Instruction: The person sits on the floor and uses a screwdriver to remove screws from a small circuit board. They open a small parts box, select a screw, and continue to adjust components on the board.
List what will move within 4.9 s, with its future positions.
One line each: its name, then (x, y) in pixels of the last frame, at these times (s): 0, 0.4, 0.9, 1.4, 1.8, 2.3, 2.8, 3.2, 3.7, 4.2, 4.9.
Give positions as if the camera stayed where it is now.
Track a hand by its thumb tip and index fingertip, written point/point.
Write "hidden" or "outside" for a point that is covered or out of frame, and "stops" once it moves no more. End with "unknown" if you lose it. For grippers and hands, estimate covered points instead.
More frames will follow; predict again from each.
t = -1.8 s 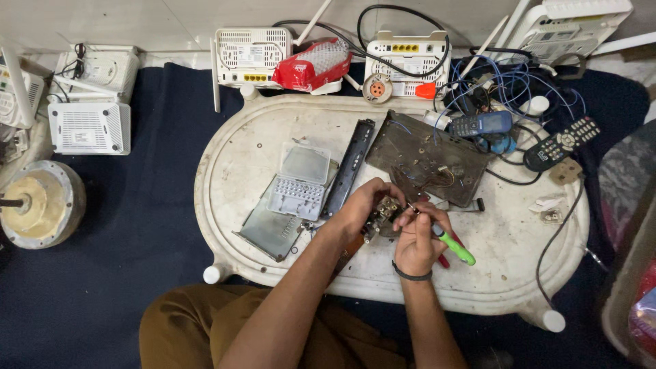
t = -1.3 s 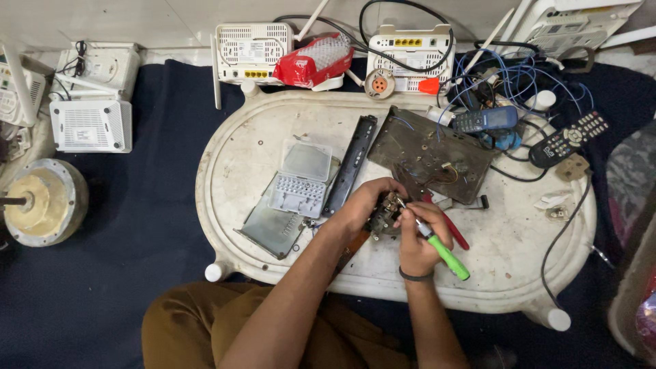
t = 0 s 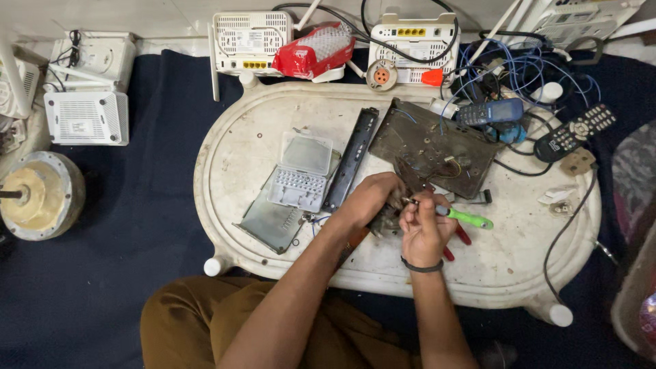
green-handled screwdriver: (453, 214) (449, 225) (439, 229) (449, 210) (458, 226) (442, 222) stops
small circuit board: (391, 210) (390, 205) (390, 207) (392, 206) (395, 200) (394, 194) stops
left hand: (393, 183)/(400, 194) (391, 181)/(400, 195) (392, 189)/(395, 194) (390, 181)/(392, 194) (383, 172)/(386, 180) (397, 183)/(397, 172) (402, 187)/(398, 173) stops
right hand: (429, 203)/(425, 202) (419, 203)/(422, 202) (408, 200)/(411, 200) (418, 196)/(413, 200) (431, 208)/(427, 207) (419, 195)/(423, 190) (416, 195)/(421, 192) (418, 194)/(423, 191) (416, 195)/(420, 194) (419, 194)/(423, 193) (416, 197)/(418, 196)

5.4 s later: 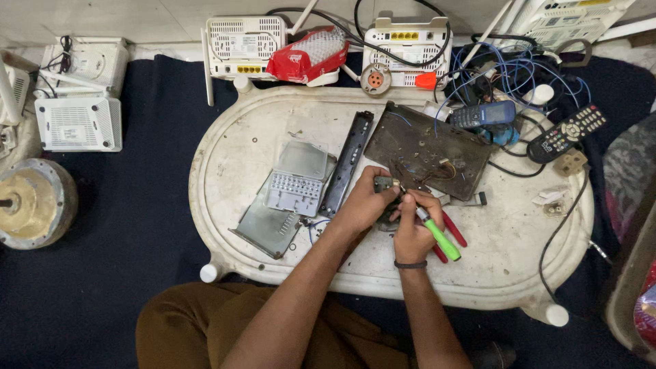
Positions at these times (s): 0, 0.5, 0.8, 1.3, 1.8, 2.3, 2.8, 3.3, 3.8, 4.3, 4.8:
green-handled screwdriver: (429, 224) (429, 224) (430, 225) (432, 225) (435, 224) (431, 224) (431, 223) (425, 225) (427, 224) (440, 222) (444, 227)
right hand: (407, 198)/(409, 196) (407, 198)/(411, 198) (408, 198)/(412, 198) (410, 198)/(414, 197) (414, 198)/(416, 197) (411, 198)/(415, 196) (411, 196)/(415, 195) (410, 194)/(413, 194) (412, 195)/(415, 198) (419, 195)/(420, 197) (427, 199)/(429, 197)

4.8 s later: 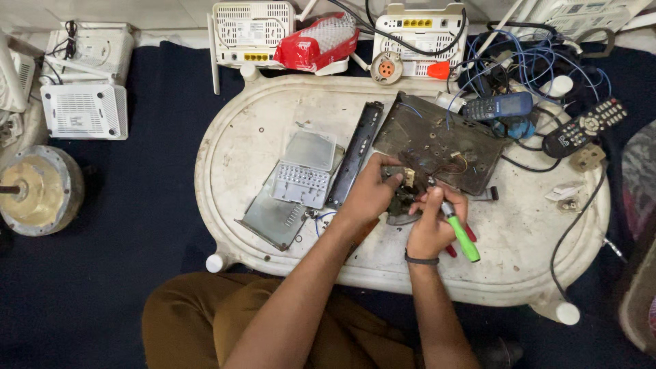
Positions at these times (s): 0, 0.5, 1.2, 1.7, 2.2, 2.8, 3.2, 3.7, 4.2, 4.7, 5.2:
green-handled screwdriver: (454, 220) (448, 222) (432, 224) (435, 225) (435, 226) (439, 222) (441, 220) (455, 227) (450, 224) (454, 223) (462, 222)
small circuit board: (401, 189) (399, 198) (391, 203) (391, 203) (391, 204) (390, 202) (395, 201) (397, 196) (399, 202) (399, 203) (394, 193)
left hand: (399, 177)/(395, 164) (395, 178)/(394, 169) (394, 180)/(401, 183) (394, 180)/(399, 184) (395, 179)/(400, 182) (395, 177)/(400, 180) (401, 181)/(406, 174) (395, 190)/(409, 177) (400, 196)/(416, 190) (398, 196)/(420, 191) (389, 179)/(414, 179)
right hand: (436, 191)/(439, 190) (436, 193)/(435, 179) (400, 194)/(407, 179) (399, 196)/(407, 185) (401, 197)/(409, 180) (409, 191)/(410, 184) (413, 187)/(414, 184) (460, 204)/(442, 185) (450, 199)/(433, 198) (459, 208)/(437, 200) (476, 210)/(447, 197)

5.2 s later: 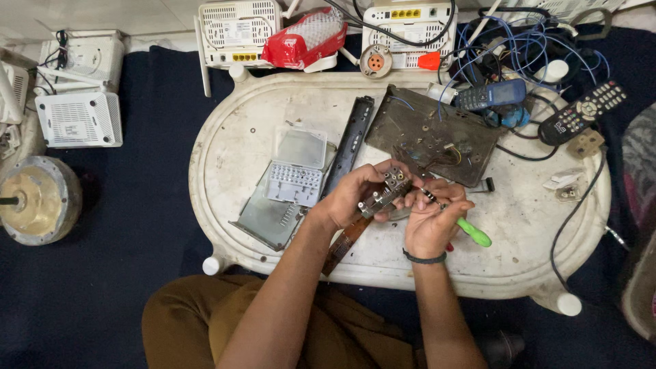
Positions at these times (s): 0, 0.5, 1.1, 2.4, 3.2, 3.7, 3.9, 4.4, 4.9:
green-handled screwdriver: (457, 218) (437, 237) (431, 232) (442, 210) (439, 221) (435, 217) (440, 213) (439, 213) (428, 225)
left hand: (380, 178)/(406, 176) (380, 190)/(410, 182) (378, 187)/(402, 173) (386, 185)/(405, 169) (381, 180)/(397, 164) stops
right hand: (471, 206)/(442, 193) (415, 209)/(419, 203) (406, 196)/(412, 194) (424, 192)/(419, 188) (417, 191)/(423, 188) (408, 189)/(414, 190) (415, 186)/(420, 190) (413, 187)/(422, 189) (406, 194)/(414, 196)

